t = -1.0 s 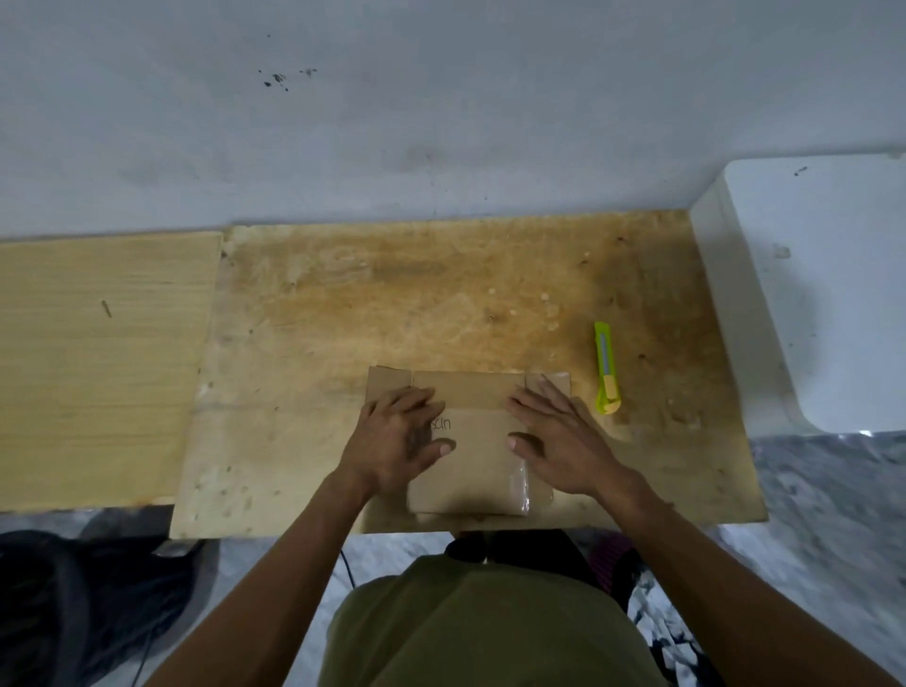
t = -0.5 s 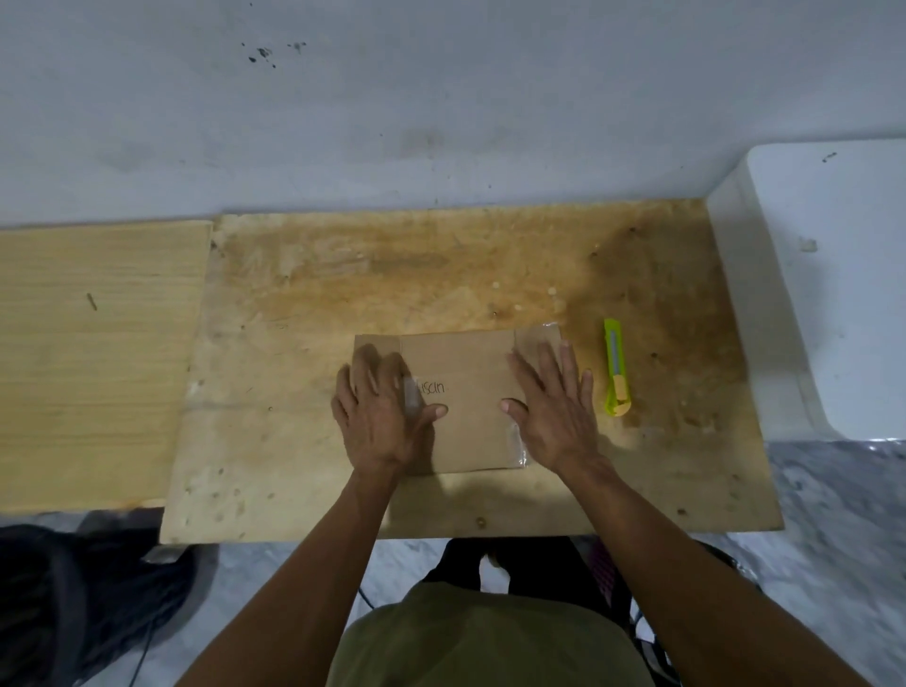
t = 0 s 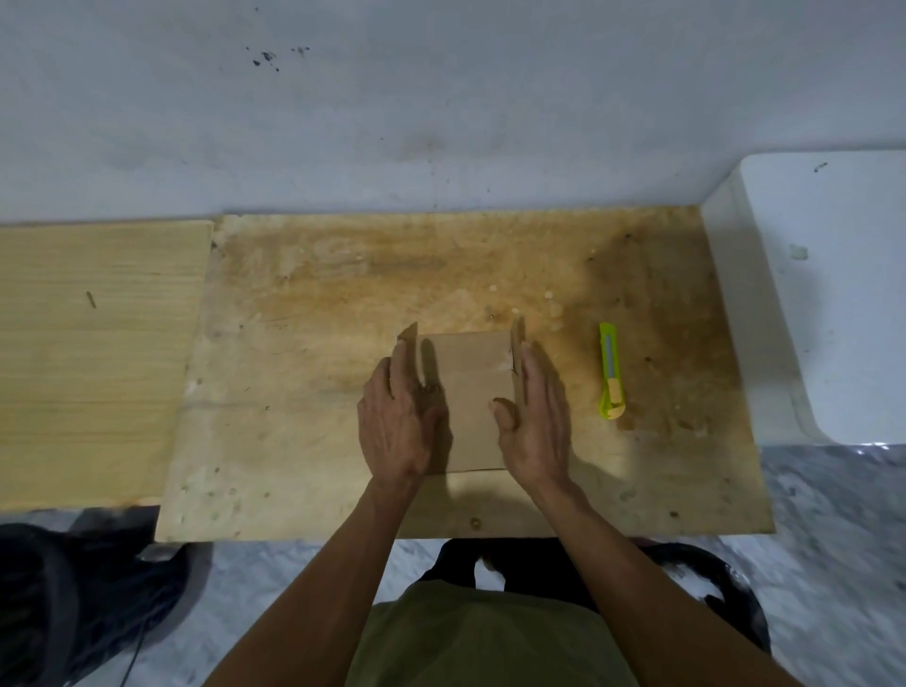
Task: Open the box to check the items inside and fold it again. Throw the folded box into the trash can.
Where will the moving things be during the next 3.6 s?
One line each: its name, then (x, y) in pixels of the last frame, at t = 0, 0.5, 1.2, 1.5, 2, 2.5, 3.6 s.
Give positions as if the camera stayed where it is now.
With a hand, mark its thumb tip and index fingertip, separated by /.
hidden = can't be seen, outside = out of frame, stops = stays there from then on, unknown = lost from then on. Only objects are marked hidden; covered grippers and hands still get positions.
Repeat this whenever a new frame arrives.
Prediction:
flattened brown cardboard box: (466, 401) (458, 400) (457, 398) (469, 383) (667, 418) outside outside
left hand: (441, 411)/(396, 346) (433, 388)/(429, 368) (441, 385)/(428, 362) (448, 376)/(430, 350) (654, 385)/(619, 331) outside (752, 672)/(734, 658)
right hand: (497, 401)/(531, 343) (485, 384)/(481, 363) (476, 390)/(491, 358) (491, 376)/(529, 342) (726, 426)/(777, 398) outside outside

